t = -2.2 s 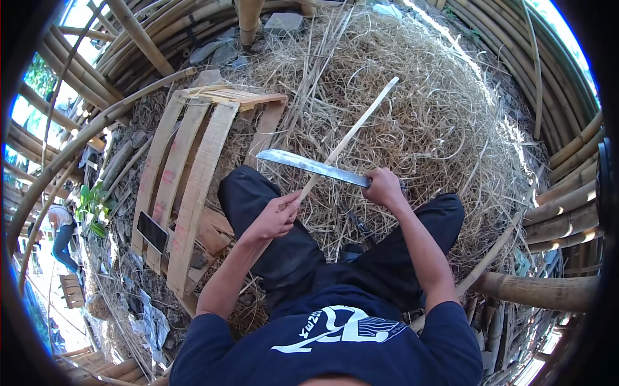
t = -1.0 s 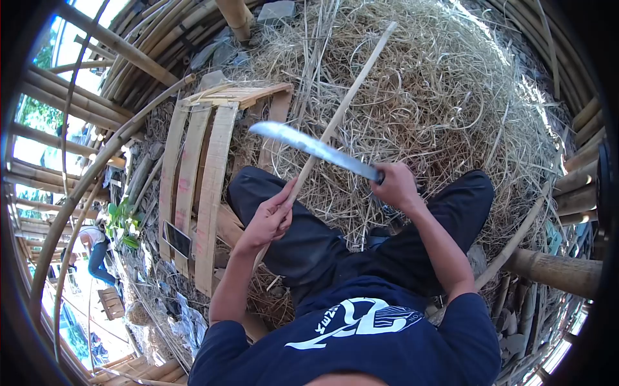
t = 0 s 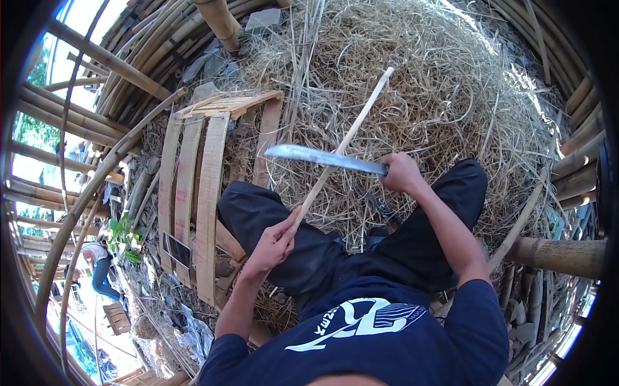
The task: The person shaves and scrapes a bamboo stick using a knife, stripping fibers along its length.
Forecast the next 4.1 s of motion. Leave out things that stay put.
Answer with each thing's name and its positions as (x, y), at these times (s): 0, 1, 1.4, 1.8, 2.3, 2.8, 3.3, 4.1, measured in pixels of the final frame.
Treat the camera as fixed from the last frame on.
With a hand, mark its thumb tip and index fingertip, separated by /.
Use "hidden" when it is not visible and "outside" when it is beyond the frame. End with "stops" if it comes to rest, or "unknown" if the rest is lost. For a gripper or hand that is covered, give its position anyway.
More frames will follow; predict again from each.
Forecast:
long thin bamboo stick: (306, 206) (267, 197) (253, 183) (202, 196) (194, 170) (195, 161) stops
large knife with black handle: (337, 160) (353, 153) (345, 160) (351, 154) (317, 137) (315, 137) (341, 144) (311, 138)
left hand: (295, 229)/(299, 208) (257, 210)/(260, 195) (242, 194)/(238, 191) (262, 173)/(270, 156) (260, 151)/(278, 133) stops
right hand: (385, 173)/(385, 168) (362, 177)/(370, 179) (356, 183)/(354, 160) (360, 175)/(362, 165) (343, 169)/(348, 171) (341, 166)/(348, 169) (352, 159)/(356, 166) (338, 167)/(344, 166)

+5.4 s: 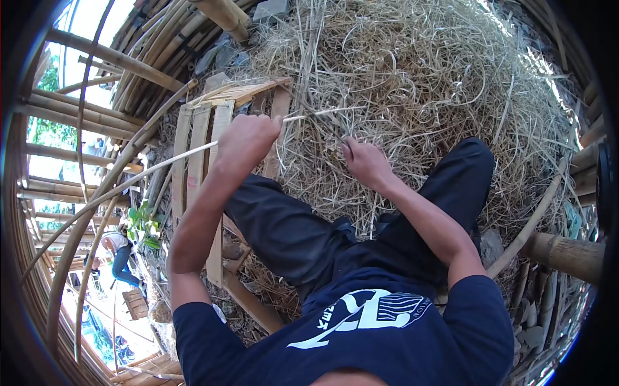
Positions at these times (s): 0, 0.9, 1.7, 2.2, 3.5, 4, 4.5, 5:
long thin bamboo stick: (197, 150) (193, 165) (198, 151) (198, 144) (188, 140) (192, 162) (206, 204) (207, 182)
large knife with black handle: (324, 125) (345, 128) (344, 126) (345, 119) (358, 113) (300, 110) (316, 102) (345, 97)
left hand: (263, 131)/(278, 117) (255, 144)/(271, 130) (259, 131)/(277, 117) (258, 130)/(276, 115) (250, 126)/(268, 113) (255, 144)/(272, 125) (266, 169)/(284, 146) (273, 148)/(291, 127)
right hand: (344, 146)/(350, 146) (357, 148)/(363, 148) (358, 149)/(364, 150) (362, 146)/(368, 150) (360, 142)/(370, 146) (327, 139)/(327, 114) (327, 130)/(331, 115) (341, 113)/(351, 105)

